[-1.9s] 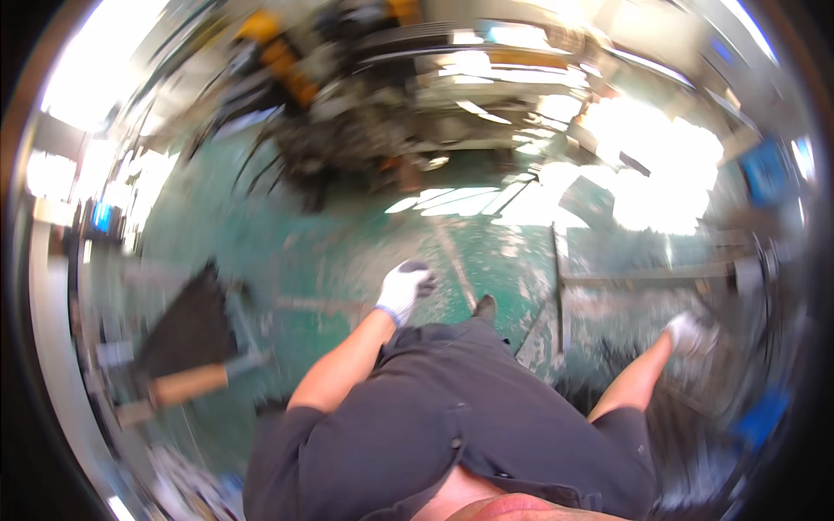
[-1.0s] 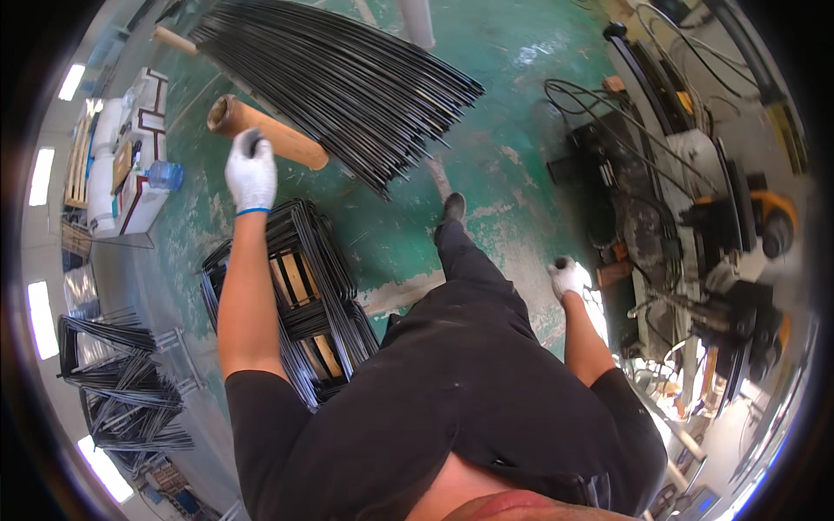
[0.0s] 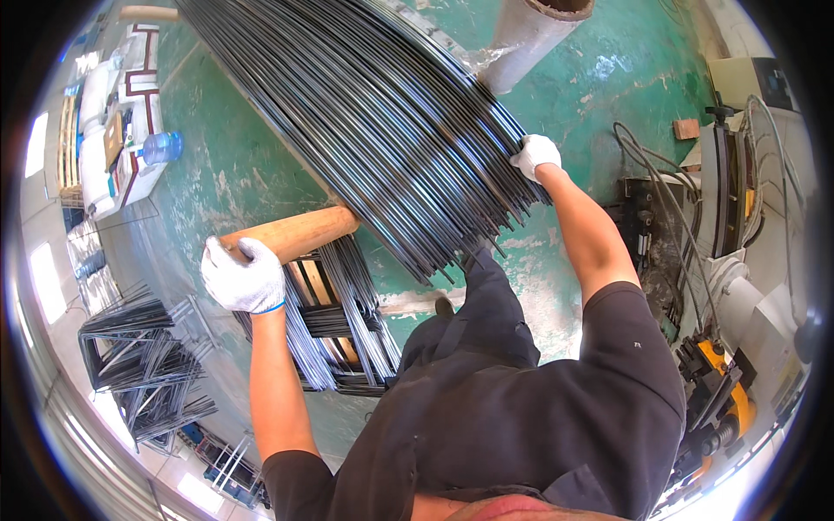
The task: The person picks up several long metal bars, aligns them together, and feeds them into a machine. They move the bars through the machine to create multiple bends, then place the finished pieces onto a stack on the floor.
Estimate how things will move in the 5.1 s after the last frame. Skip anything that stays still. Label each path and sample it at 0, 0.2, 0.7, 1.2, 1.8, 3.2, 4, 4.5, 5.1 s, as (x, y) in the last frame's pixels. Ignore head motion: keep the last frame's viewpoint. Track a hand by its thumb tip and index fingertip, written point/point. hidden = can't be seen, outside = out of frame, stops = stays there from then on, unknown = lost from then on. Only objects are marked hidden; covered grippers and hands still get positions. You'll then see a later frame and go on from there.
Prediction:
bunch of long dark metal bars: hidden hidden (387, 73) (398, 102) (473, 287) (611, 384) (693, 375) (702, 366) (705, 366)
left hand: (238, 241)/(210, 236) (238, 241)/(211, 236) (242, 238)/(214, 231) (369, 246)/(355, 233) (453, 222)/(455, 239) (667, 424)/(666, 426) (752, 333)/(756, 331) (771, 257)/(768, 266) (767, 285)/(764, 293)
right hand: (515, 160)/(525, 149) (516, 159)/(522, 149) (502, 151)/(498, 166) (498, 299)/(514, 297) (527, 437)/(533, 439) (601, 439)/(607, 433) (676, 444)/(677, 440) (683, 433)/(676, 426) (689, 436)/(688, 431)

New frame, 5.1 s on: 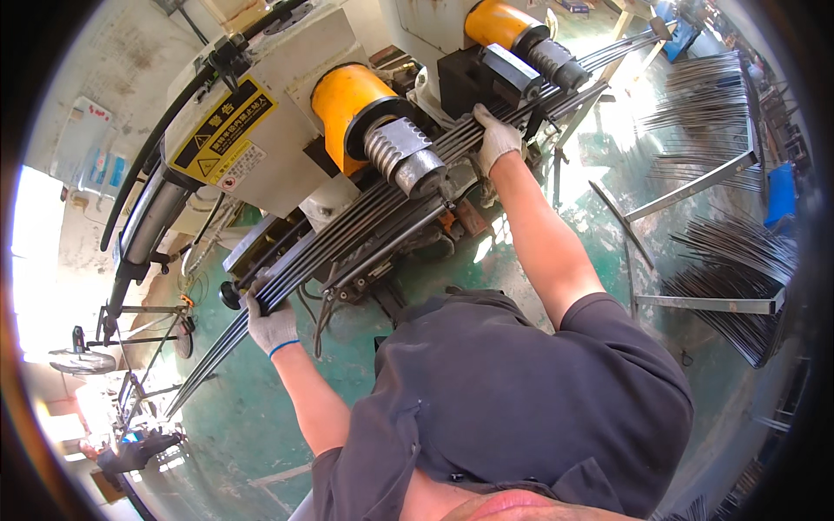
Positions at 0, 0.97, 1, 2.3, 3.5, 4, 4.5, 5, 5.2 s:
bunch of long dark metal bars: (391, 195) (385, 207) (383, 211) (281, 298) (424, 245) (424, 245) (441, 140) (429, 140) (424, 141)
left hand: (249, 293)/(255, 283) (272, 279)/(278, 271) (274, 280)/(279, 271) (177, 412)/(181, 397) (340, 308)/(348, 302) (348, 287)/(353, 286) (339, 316)/(347, 313) (245, 327)/(257, 311) (197, 317)/(206, 293)
right hand: (479, 106)/(476, 109) (456, 159)/(440, 143) (456, 158)/(441, 142) (553, 269)/(540, 277) (528, 233)/(532, 240) (504, 214)/(504, 221) (472, 99)/(462, 98) (462, 100)/(455, 97) (461, 101)/(454, 98)

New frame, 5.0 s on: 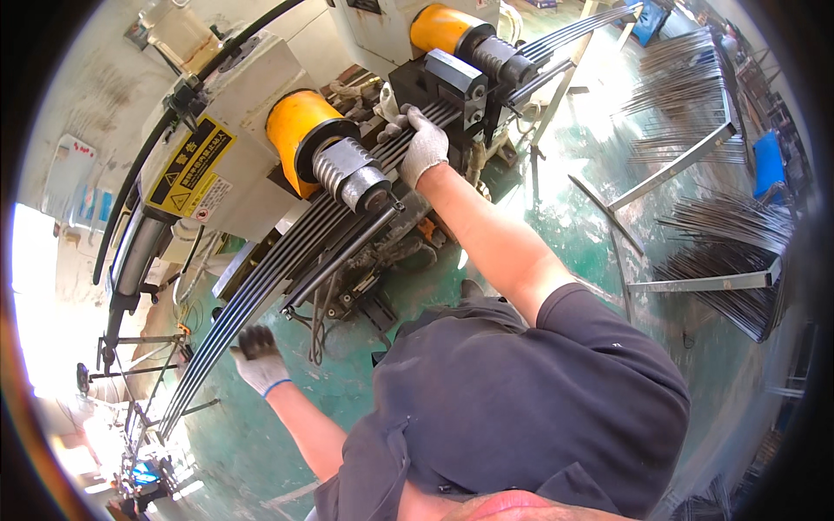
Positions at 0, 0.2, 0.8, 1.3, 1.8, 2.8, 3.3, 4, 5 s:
bunch of long dark metal bars: (391, 152) (388, 154) (383, 157) (384, 156) (384, 158) (382, 158) (392, 164) (384, 179) (519, 204)
left hand: (231, 348)/(241, 332) (183, 340)/(190, 317) (55, 186)/(73, 161) outside outside outside/(214, 11) (204, 50)/(198, 37) (157, 53)/(161, 51) (254, 379)/(231, 312)
right hand: (414, 109)/(406, 108) (412, 111)/(406, 109) (410, 112)/(401, 111) (406, 114)/(400, 115) (408, 114)/(400, 115) (404, 116)/(399, 118) (411, 133)/(410, 124) (406, 143)/(407, 133) (538, 174)/(539, 168)

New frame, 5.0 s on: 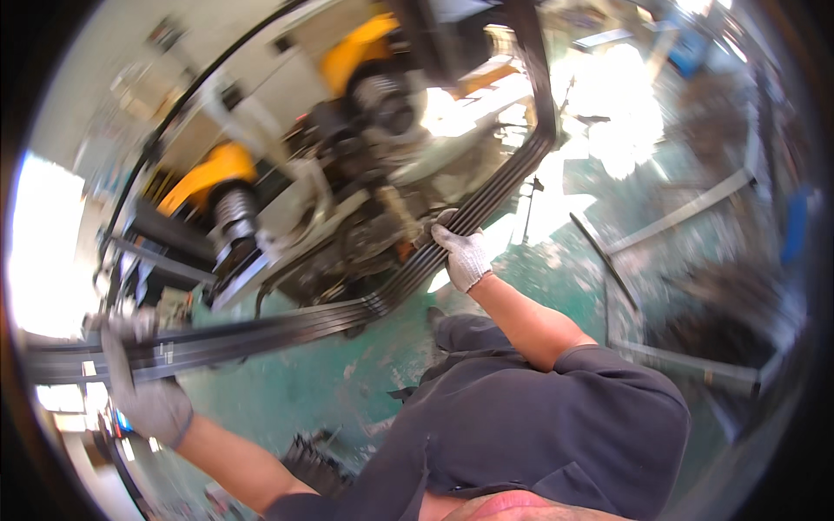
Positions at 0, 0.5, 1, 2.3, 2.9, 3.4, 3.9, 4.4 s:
bunch of long dark metal bars: (437, 250) (681, 284) (753, 180) hidden hidden hidden hidden hidden
left hand: (103, 332)/(108, 310) (485, 299)/(494, 295) (609, 252)/(603, 247) outside outside outside stops
right hand: (439, 225)/(444, 218) (721, 231)/(714, 239) (758, 198)/(762, 204) (437, 350)/(438, 339) (318, 443)/(316, 425) (337, 492)/(323, 481) (323, 489)/(322, 477) (297, 503)/(308, 500)

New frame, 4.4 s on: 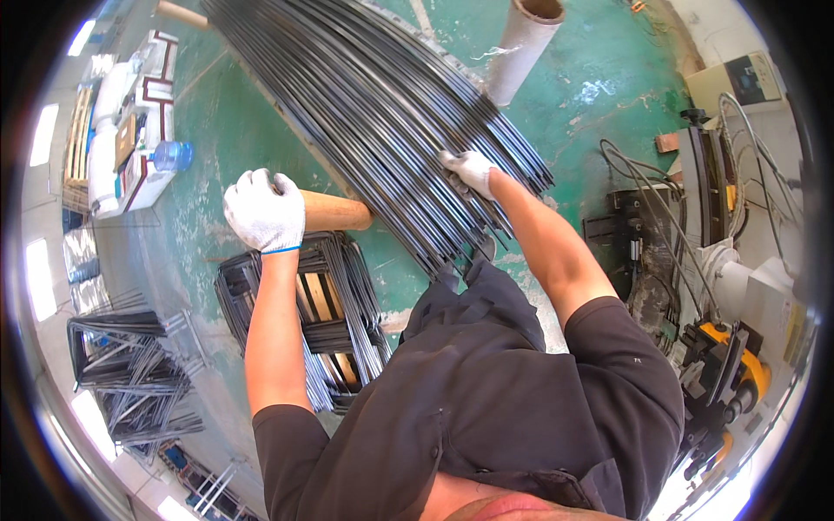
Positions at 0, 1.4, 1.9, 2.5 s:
bunch of long dark metal bars: (365, 94) (589, 398) (675, 405) (718, 367)
left hand: (276, 179)/(267, 176) (593, 251)/(598, 253) (734, 300)/(737, 299) (746, 246)/(744, 260)
right hand: (442, 155)/(448, 177) (599, 445)/(601, 445) (650, 447)/(651, 443) (706, 417)/(705, 412)

